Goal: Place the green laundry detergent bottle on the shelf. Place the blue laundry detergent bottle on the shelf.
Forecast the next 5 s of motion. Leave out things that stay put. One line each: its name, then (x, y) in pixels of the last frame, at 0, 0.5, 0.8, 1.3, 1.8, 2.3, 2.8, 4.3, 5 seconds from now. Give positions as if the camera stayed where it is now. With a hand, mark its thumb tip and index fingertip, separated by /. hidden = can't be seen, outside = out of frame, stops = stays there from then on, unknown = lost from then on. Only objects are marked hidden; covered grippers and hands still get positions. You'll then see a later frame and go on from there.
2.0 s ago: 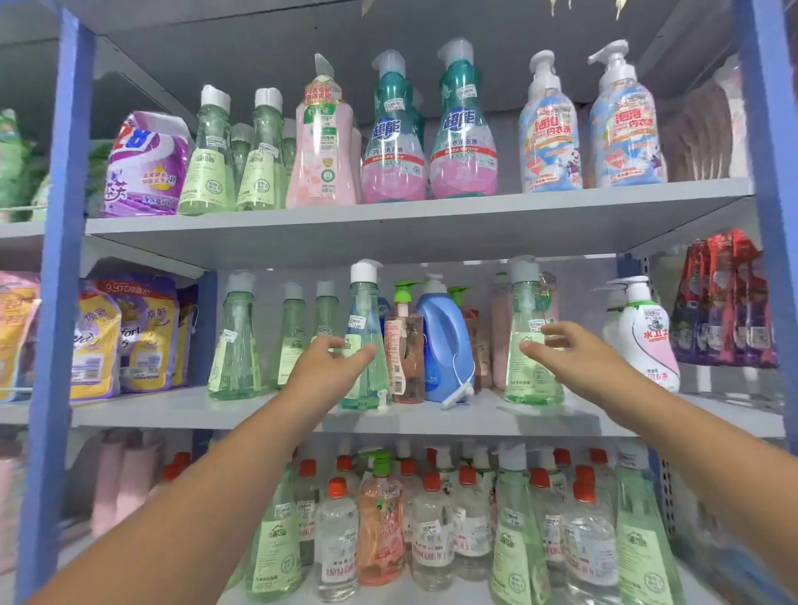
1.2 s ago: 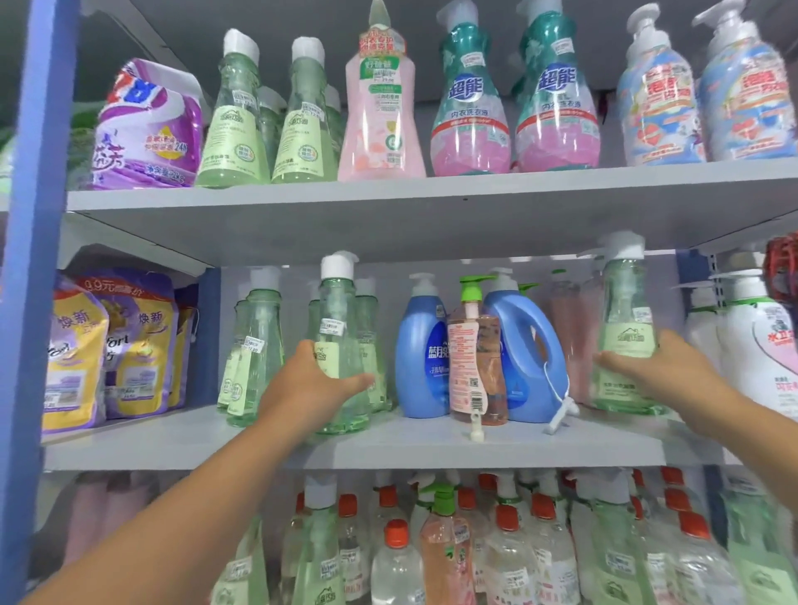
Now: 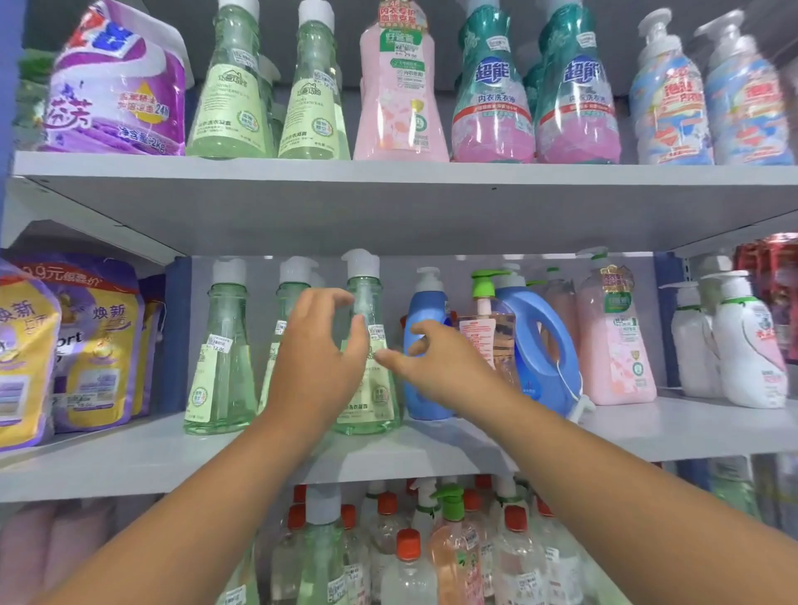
blue pump detergent bottle: (426, 349) (432, 346) (440, 351) (446, 353) (32, 578) hidden outside outside outside
blue pump detergent bottle: (536, 349) (529, 348) (557, 350) (601, 348) (402, 443) outside outside outside outside
left hand: (358, 316)/(353, 300) (451, 359)/(405, 343) (452, 363)/(411, 350) (463, 366)/(416, 350) outside unknown
right hand: (374, 349)/(406, 330) (532, 364)/(548, 360) (571, 363)/(584, 366) (613, 376)/(614, 359) (426, 556)/(423, 495) unknown

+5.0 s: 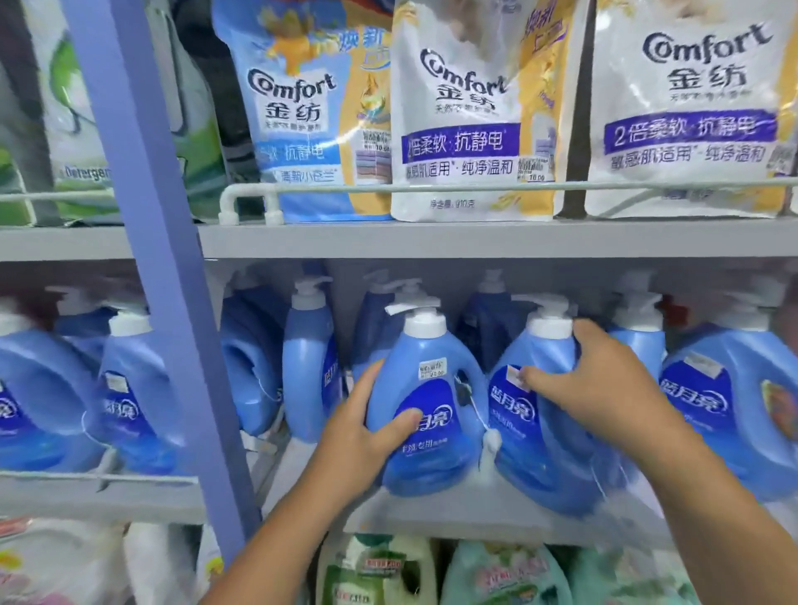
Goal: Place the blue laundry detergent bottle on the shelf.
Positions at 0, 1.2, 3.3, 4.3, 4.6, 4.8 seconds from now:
blue pump detergent bottle: (426, 409) (463, 404) (463, 404) (382, 414) (335, 375) (344, 354)
blue pump detergent bottle: (549, 418) (573, 411) hidden (557, 410) (535, 412) (534, 410)
blue pump detergent bottle: (374, 331) (385, 334) (370, 328) (372, 291) stops
left hand: (413, 413)/(402, 368) (389, 312)/(375, 311) (374, 356)/(332, 340) (384, 446)/(334, 385) (319, 401)/(280, 358) (354, 370)/(287, 338)
right hand: (517, 371)/(557, 359) (548, 377)/(581, 336) unknown

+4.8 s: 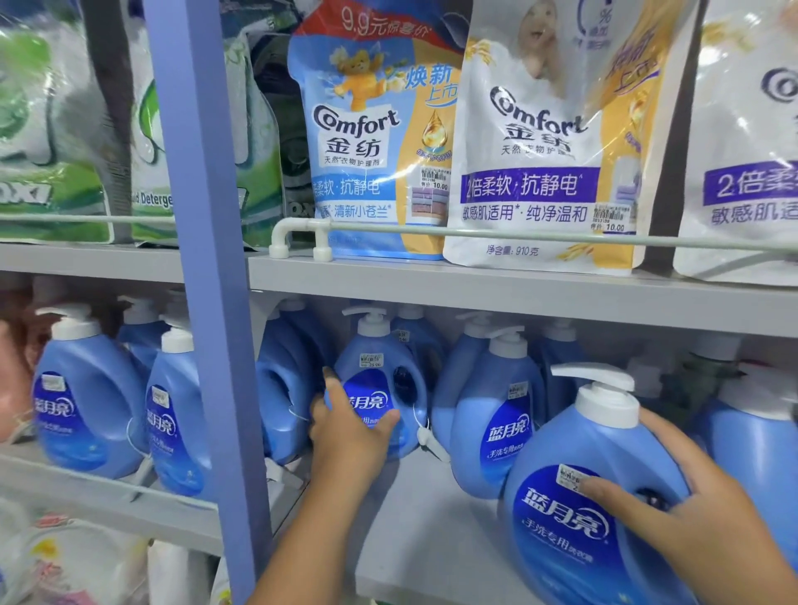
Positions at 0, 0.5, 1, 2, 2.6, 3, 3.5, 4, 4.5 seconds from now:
blue pump detergent bottle: (380, 389) (400, 383) (401, 383) (421, 346) hidden hidden hidden hidden hidden
blue pump detergent bottle: (596, 505) (590, 502) (525, 504) (394, 412) (423, 379) stops
blue pump detergent bottle: (496, 418) (496, 418) (496, 418) (528, 459) (436, 501) (376, 463) (379, 440) stops
blue pump detergent bottle: (458, 380) (458, 380) (458, 380) (458, 380) (458, 380) (458, 380) (458, 380) (478, 396) (506, 446)
left hand: (389, 408)/(325, 366) (410, 412)/(366, 366) (391, 397)/(369, 377) (425, 442)/(349, 374) (351, 446)/(352, 432) (412, 487)/(324, 409) (403, 490)/(326, 411) (396, 475)/(323, 403) (392, 477)/(322, 406)
right hand: (579, 504)/(622, 415) (572, 496)/(598, 415) (520, 496)/(540, 406) (521, 403)/(548, 399) (424, 397)/(442, 415) (466, 452)/(469, 455) (471, 469)/(472, 464) (475, 342)/(479, 328) (517, 355)/(528, 359)

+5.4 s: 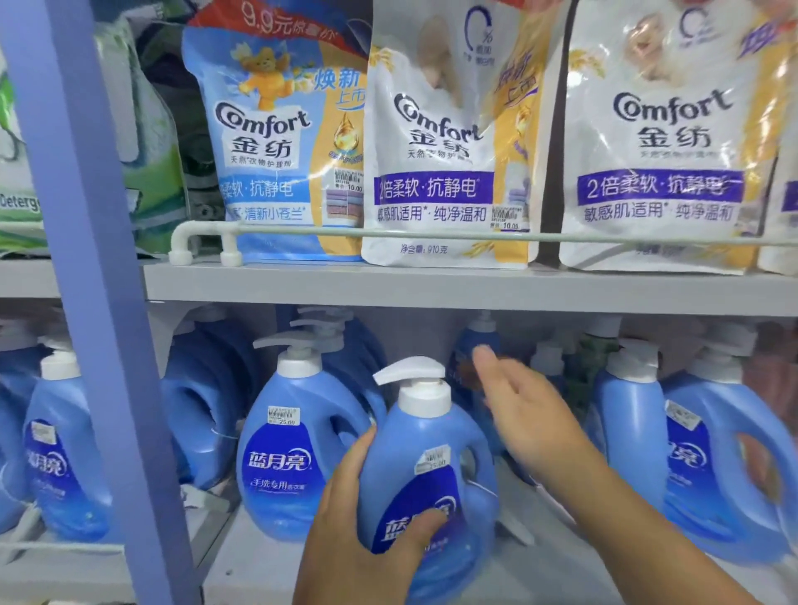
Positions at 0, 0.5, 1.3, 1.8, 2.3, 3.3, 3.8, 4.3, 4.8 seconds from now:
blue pump detergent bottle: (627, 430) (627, 430) (627, 430) (627, 430) (627, 430) (627, 430) (626, 460) (453, 466) (474, 432)
blue pump detergent bottle: (299, 452) (299, 452) (299, 452) (299, 452) (312, 444) (300, 436) (330, 463) stops
blue pump detergent bottle: (426, 496) (324, 490) (315, 487) (445, 478) (458, 422) (413, 381) (511, 407) stops
blue pump detergent bottle: (474, 374) (460, 390) (435, 376) (436, 352) (436, 352) hidden hidden hidden hidden
left hand: (466, 540)/(374, 437) (324, 559)/(276, 438) (309, 554)/(263, 447) (440, 533)/(375, 428) (317, 452)/(245, 402) (334, 469)/(260, 419) (343, 495)/(268, 438) (481, 480)/(413, 411) (446, 424)/(429, 355)
right hand: (473, 353)/(466, 390) (432, 351)/(451, 341) (422, 371)/(455, 317) (473, 378)/(465, 370) (421, 413)/(477, 349) (424, 381)/(462, 337) (597, 424)/(652, 369) (560, 454)/(555, 416) (679, 390)/(726, 414)

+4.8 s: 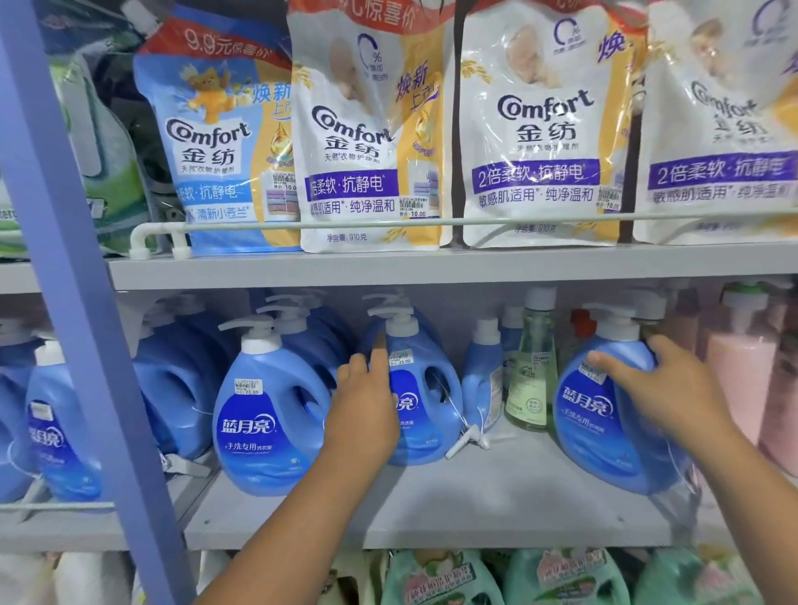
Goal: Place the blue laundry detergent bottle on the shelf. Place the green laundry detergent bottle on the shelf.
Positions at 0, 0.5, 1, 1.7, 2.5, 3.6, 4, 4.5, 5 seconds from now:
blue pump detergent bottle: (415, 397) (414, 383) (376, 369) (376, 369) (376, 369) hidden hidden hidden hidden
blue pump detergent bottle: (617, 412) (609, 431) (496, 446) (396, 416) (404, 417) stops
green pump bottle: (532, 365) (532, 365) (532, 365) (532, 365) (532, 365) (592, 410) outside outside outside
left hand: (395, 392)/(378, 332) (419, 388)/(386, 314) (320, 376)/(308, 335) (285, 433)/(229, 390) (345, 431)/(320, 394) (615, 437)/(598, 368) (585, 406)/(591, 387) (664, 409)/(631, 379) (597, 390)/(595, 380)
right hand: (590, 351)/(630, 370) (603, 382)/(595, 352) (493, 402)/(490, 355) (387, 416)/(423, 363) (459, 387)/(472, 362) (582, 398)/(567, 377) outside (784, 402)/outside outside

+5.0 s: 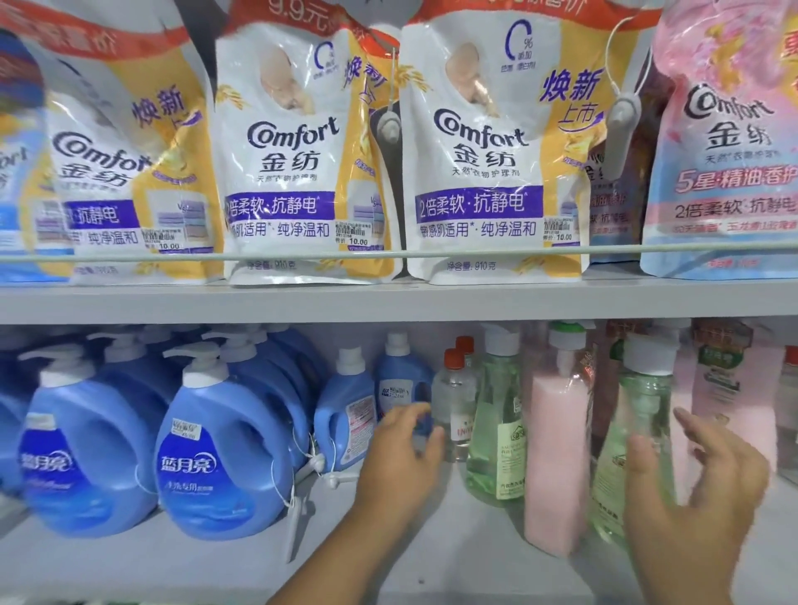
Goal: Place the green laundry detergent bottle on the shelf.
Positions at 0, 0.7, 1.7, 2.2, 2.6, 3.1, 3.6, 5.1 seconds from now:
small blue capped detergent bottle: (345, 412) (361, 441) (396, 466) (405, 452) stops
small blue capped detergent bottle: (401, 380) (403, 385) (398, 397) stops
green pump bottle: (636, 449) (636, 449) (636, 449) (636, 449) (636, 449) (636, 449) (642, 446) (691, 496)
green pump bottle: (497, 418) (497, 418) (497, 418) (497, 418) (497, 418) (497, 418) (497, 418) (536, 480)
pink pump bottle: (557, 447) (557, 447) (557, 447) (557, 447) (557, 447) (557, 447) (557, 433) (591, 435)
left hand: (439, 429)/(439, 418) (385, 447)/(359, 414) (435, 511)/(376, 431) (411, 494)/(378, 412) (373, 474)/(374, 410) (360, 471)/(353, 417) (601, 494)/(544, 429) (581, 559)/(531, 473)
right hand: (625, 434)/(661, 412) (372, 350)/(396, 347) (405, 394)/(415, 389) (401, 481)/(438, 408) (397, 480)/(434, 410) (422, 478)/(451, 414) (602, 477)/(635, 437) (660, 542)/(684, 505)

